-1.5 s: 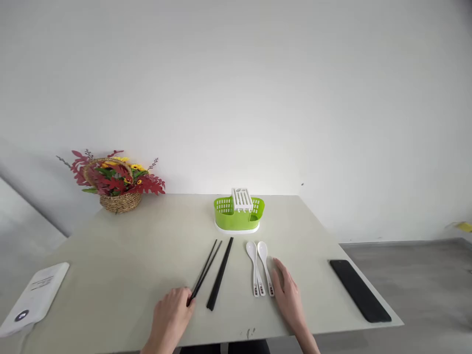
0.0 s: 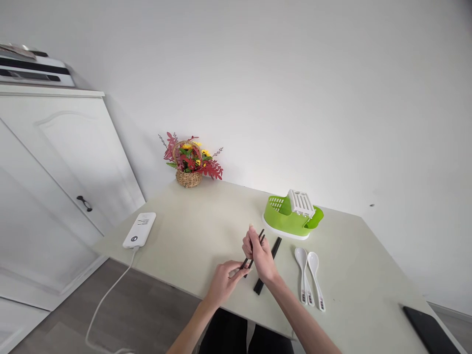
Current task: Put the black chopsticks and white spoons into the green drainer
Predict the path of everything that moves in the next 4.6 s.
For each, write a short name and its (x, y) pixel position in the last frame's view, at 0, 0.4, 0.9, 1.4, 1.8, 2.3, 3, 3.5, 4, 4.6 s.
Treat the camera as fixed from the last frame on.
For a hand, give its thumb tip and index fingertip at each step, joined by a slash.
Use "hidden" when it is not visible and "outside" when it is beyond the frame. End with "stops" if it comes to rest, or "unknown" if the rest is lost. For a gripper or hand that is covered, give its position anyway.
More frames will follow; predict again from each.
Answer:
pair of black chopsticks: (252, 255) (253, 257) (255, 259) (255, 257) (258, 258) (291, 188) (284, 196) stops
pair of black chopsticks: (271, 260) (271, 260) (271, 260) (271, 260) (271, 260) (271, 260) (271, 260) (271, 260) (264, 262) (259, 262)
pair of black chopsticks: (268, 260) (268, 260) (268, 260) (268, 260) (268, 260) (268, 260) (268, 260) (268, 260) (261, 262) (256, 262)
right hand: (250, 228)/(253, 251) (250, 230)/(251, 254) (254, 236)/(263, 254) (258, 240)/(257, 252) (267, 239)/(264, 245) (302, 164)/(301, 174) (294, 177)/(296, 176) (278, 256)/(283, 272) (264, 256)/(268, 258) (251, 263)/(258, 256)

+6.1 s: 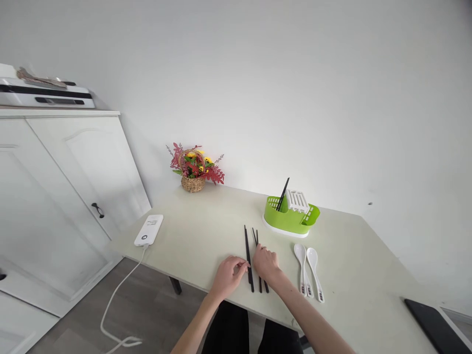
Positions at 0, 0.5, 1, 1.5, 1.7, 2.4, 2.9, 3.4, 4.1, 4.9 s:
pair of black chopsticks: (260, 262) (262, 263) (265, 264) (267, 265) (260, 264) (259, 266) (265, 247) (271, 175) (279, 193) (281, 194)
left hand: (248, 263)/(251, 271) (245, 262)/(248, 269) (247, 262)/(249, 270) (245, 257)/(247, 264) (241, 245)/(246, 243) (251, 233)/(251, 234) (258, 219)/(256, 222) (275, 161)/(270, 163) (287, 184)/(285, 186) (247, 251)/(245, 249)

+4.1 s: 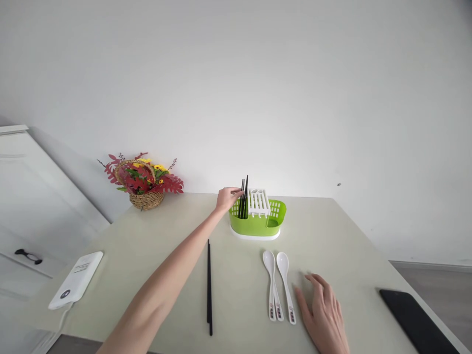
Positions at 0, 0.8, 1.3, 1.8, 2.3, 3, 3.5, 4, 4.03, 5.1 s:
pair of black chopsticks: (209, 287) (203, 289) (198, 276) (217, 291) (222, 302) (231, 298) (232, 294) (225, 189) (227, 188) (241, 200)
left hand: (245, 190)/(244, 191) (204, 287)/(204, 282) (192, 297)/(196, 298) (212, 303)/(211, 304) (218, 313)/(221, 314) (221, 318)/(227, 293) (224, 272)/(227, 271) (224, 179)/(222, 179) (226, 179)/(225, 179) (230, 195)/(230, 195)
right hand: (299, 291)/(305, 277) (303, 298)/(307, 285) (311, 297)/(314, 291) (265, 308)/(262, 302) (209, 302)/(219, 313) (221, 301)/(233, 318) (227, 317)/(232, 337) (309, 286)/(309, 303) (314, 286)/(314, 304) (311, 281)/(312, 299)

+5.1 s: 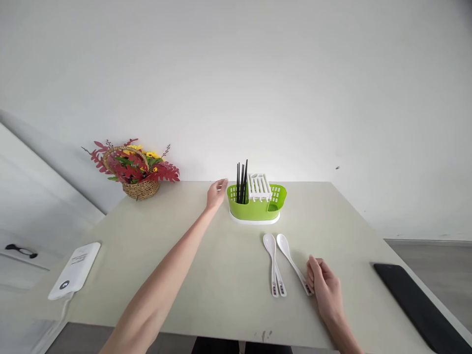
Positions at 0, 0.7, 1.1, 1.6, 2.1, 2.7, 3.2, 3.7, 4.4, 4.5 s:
white spoon: (294, 264) (289, 266) (274, 234) (206, 211) (208, 225) (203, 229) stops
left hand: (227, 180)/(227, 181) (190, 246)/(195, 252) (189, 249)/(195, 256) (185, 265)/(190, 274) (190, 264)/(194, 272) (191, 261)/(194, 270) (192, 260)/(194, 270) (190, 261)/(194, 270) (206, 222)/(211, 223) (216, 205)/(219, 202)
right hand: (311, 259)/(312, 276) (279, 242)/(283, 239) (287, 212)/(290, 213) (235, 191)/(242, 190) (242, 205)/(241, 203) (242, 210)/(242, 208) (266, 232)/(261, 223) (270, 243)/(273, 240) (271, 248)/(275, 256) (273, 247)/(275, 255)

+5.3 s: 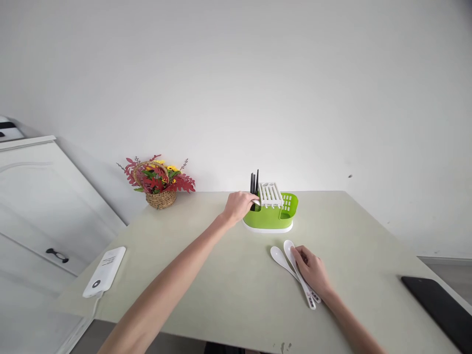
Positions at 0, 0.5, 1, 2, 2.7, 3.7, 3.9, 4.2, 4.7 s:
white spoon: (299, 273) (299, 274) (294, 274) (239, 196) (246, 205) stops
white spoon: (293, 272) (293, 272) (293, 272) (293, 272) (293, 272) (284, 267) (283, 270) (273, 261) (238, 190)
left hand: (253, 201)/(261, 202) (256, 217)/(257, 205) (275, 259)/(265, 235) (229, 193)/(236, 191) (239, 205)/(246, 203) (275, 254)/(271, 245) (277, 266)/(273, 263) (246, 251)/(256, 255) (214, 189)/(228, 185)
right hand: (293, 249)/(293, 259) (292, 249)/(293, 260) (291, 250)/(295, 259) (335, 276)/(335, 270) (335, 275)/(334, 271) (292, 282)/(294, 284) (291, 280)/(291, 284) (292, 284)/(292, 273) (292, 282)/(290, 282)

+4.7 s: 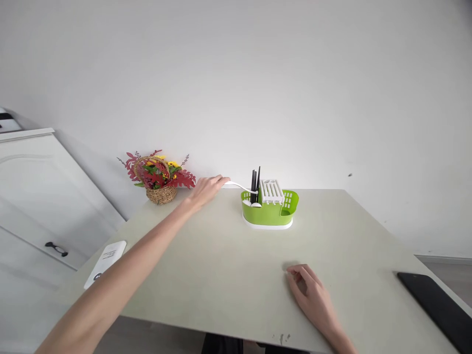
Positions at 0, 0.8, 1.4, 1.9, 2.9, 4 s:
white spoon: (240, 186) (245, 195) (242, 187) (242, 192) (241, 200) (241, 200)
green cutlery drainer: (269, 207) (269, 207) (269, 207) (269, 207) (269, 207) (306, 205)
left hand: (216, 185)/(229, 181) (228, 195)/(246, 190) (222, 181)/(238, 177) (226, 188)/(241, 184) (213, 245)/(217, 245) (202, 255)/(206, 257)
right hand: (291, 276)/(289, 276) (291, 276)/(288, 277) (291, 276)/(288, 277) (291, 276)/(288, 277) (286, 240)/(293, 221) (315, 217)/(325, 208)

